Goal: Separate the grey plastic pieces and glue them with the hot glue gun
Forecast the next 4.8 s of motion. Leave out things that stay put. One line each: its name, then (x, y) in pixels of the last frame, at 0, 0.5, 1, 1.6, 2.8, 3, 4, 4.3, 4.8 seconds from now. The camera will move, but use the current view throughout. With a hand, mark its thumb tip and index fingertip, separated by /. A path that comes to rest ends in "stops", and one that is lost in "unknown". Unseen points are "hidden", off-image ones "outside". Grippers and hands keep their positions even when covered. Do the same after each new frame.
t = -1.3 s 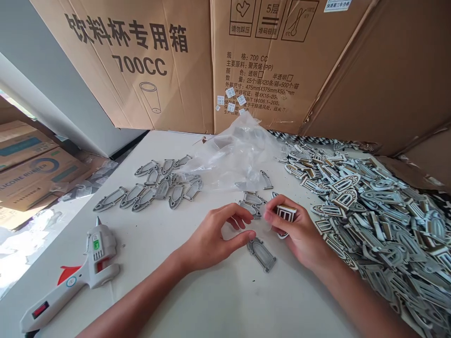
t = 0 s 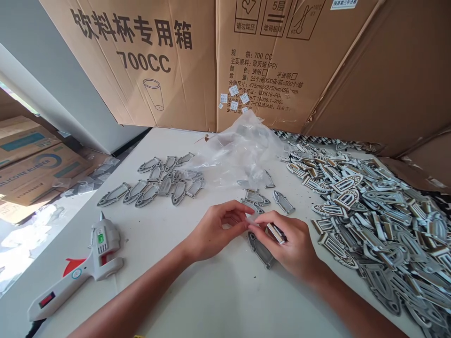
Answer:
grey arched plastic window frame: (276, 233) (276, 231) (306, 209) (276, 232) (276, 229) (268, 221) (256, 232) stops
small clear plastic pane: hidden hidden hidden hidden hidden hidden (254, 220) (255, 216) (252, 229)
left hand: (252, 224)/(255, 216) (251, 225)/(252, 212) (250, 220)/(247, 211) (246, 221)/(253, 214) (251, 224)/(256, 224) (245, 212)/(246, 214) (251, 222)/(253, 224) (251, 220)/(249, 217) (252, 225)/(253, 227)
right hand: (255, 225)/(257, 226) (255, 224)/(266, 235) (287, 197)/(295, 212) (260, 223)/(257, 227) (256, 226)/(252, 225) (267, 231)/(252, 207) (259, 223)/(256, 224) (264, 219)/(262, 219) (259, 229)/(247, 216)

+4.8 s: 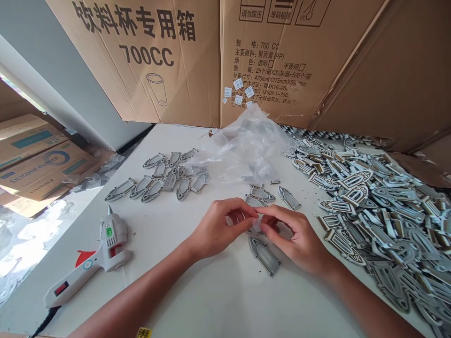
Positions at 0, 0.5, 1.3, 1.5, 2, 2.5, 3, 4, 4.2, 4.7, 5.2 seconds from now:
grey arched plastic window frame: (262, 228) (262, 228) (259, 225) (258, 226) (257, 227) (256, 227) (254, 225) (268, 211) stops
grey arched plastic window frame: hidden hidden hidden hidden hidden hidden hidden (324, 203) (326, 204) (334, 190) (277, 216)
left hand: (257, 219)/(258, 221) (250, 206)/(246, 207) (250, 206)/(245, 207) (250, 206)/(245, 207) (250, 207)/(245, 208) (250, 207)/(245, 208) (249, 206)/(246, 207) (248, 202)/(242, 204) (248, 202)/(242, 203) (250, 207)/(248, 204) (258, 218)/(259, 219)
right hand: (264, 224)/(252, 211) (273, 216)/(274, 219) (269, 224)/(262, 230) (269, 225)/(262, 232) (267, 226)/(262, 231) (266, 227)/(261, 231) (270, 229)/(257, 231) (317, 201)/(310, 191) (325, 207)/(314, 194) (322, 184)/(320, 179) (281, 199)/(273, 196)

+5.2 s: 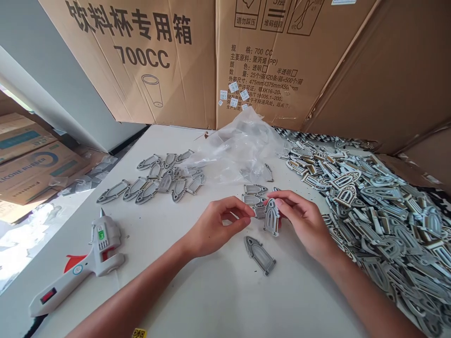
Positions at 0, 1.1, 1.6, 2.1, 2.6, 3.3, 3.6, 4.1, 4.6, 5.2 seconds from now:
grey arched plastic window frame: (271, 217) (260, 231) (258, 232) (256, 230) (257, 227) (255, 226) (259, 226) (258, 230) stops
left hand: (253, 218)/(254, 220) (257, 231)/(261, 234) (256, 233)/(261, 236) (256, 235)/(262, 226) (253, 227)/(254, 211) (248, 218)/(246, 212) (238, 214)/(236, 206) (235, 213)/(240, 204) (234, 213)/(237, 202) (228, 205)/(233, 205)
right hand: (276, 200)/(267, 196) (261, 210)/(256, 210) (262, 211)/(255, 209) (264, 211)/(257, 210) (269, 209)/(261, 209) (257, 232)/(254, 220) (260, 234)/(267, 225) (306, 190)/(309, 182) (325, 191)/(320, 183) (332, 177)/(333, 168)

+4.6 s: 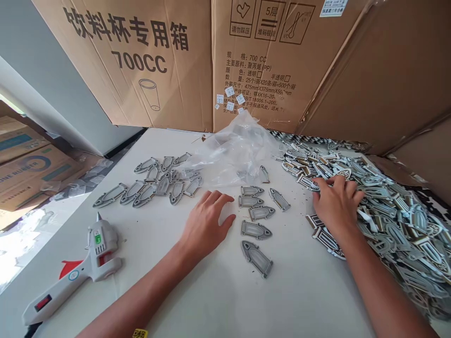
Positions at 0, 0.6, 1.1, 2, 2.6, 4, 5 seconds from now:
grey arched plastic window frame: (326, 185) (330, 183) (260, 203) (251, 215) (251, 217) (275, 225) (274, 227)
left hand: (231, 215)/(234, 204) (225, 207)/(230, 207) (236, 203)/(232, 194) (247, 213)/(241, 214) (245, 216)/(246, 215) (225, 208)/(221, 210) (221, 206)/(222, 204)
right hand: (318, 192)/(314, 183) (324, 177)/(325, 169) (268, 203)/(266, 196) (257, 219)/(256, 208) (256, 224)/(255, 212) (277, 237)/(275, 223) (320, 195)/(327, 194)

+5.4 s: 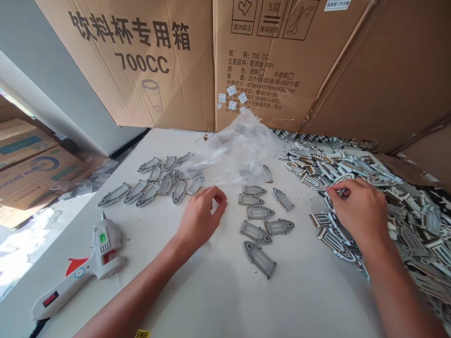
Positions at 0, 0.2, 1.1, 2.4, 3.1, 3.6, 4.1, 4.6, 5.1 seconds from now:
grey arched plastic window frame: hidden hidden (332, 201) (256, 212) (250, 218) (248, 224) (248, 224) (246, 227) (244, 226)
left hand: (223, 203)/(224, 204) (227, 200)/(228, 198) (229, 200)/(230, 199) (244, 206)/(238, 210) (250, 216)/(241, 218) (254, 225)/(243, 224) (258, 224)/(243, 224) (254, 226)/(242, 227) (254, 226)/(251, 213)
right hand: (333, 188)/(334, 193) (332, 186)/(339, 196) (327, 203)/(328, 197) (268, 216)/(265, 217) (266, 225)/(260, 228) (263, 226)/(266, 232) (270, 224)/(268, 241) stops

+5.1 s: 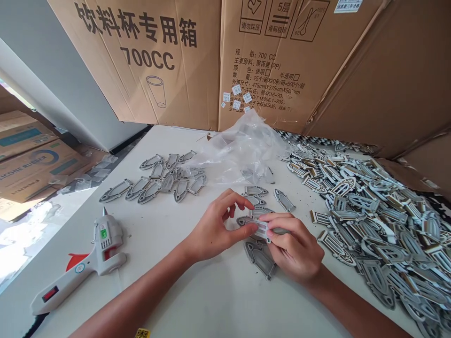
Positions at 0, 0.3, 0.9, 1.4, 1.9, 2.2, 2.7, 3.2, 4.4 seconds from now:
grey arched plastic window frame: (254, 225) (253, 224) (218, 194) (224, 190) stops
grey arched plastic window frame: (321, 218) (321, 218) (321, 218) (325, 214) (334, 198) (315, 192) (260, 218) (263, 224) (268, 231)
left hand: (257, 226)/(254, 213) (259, 222)/(252, 221) (217, 194)/(213, 193) (237, 215)/(238, 208) (234, 208)/(237, 209) (228, 197)/(238, 196) (241, 214)/(255, 216) (254, 225)/(269, 222) (255, 218)/(250, 209)
right hand: (274, 228)/(271, 244) (272, 222)/(267, 231) (309, 193)/(312, 196) (316, 222)/(315, 208) (320, 200)/(325, 195) (314, 189)/(315, 185) (267, 213)/(258, 201) (267, 213)/(255, 204) (268, 220)/(259, 212)

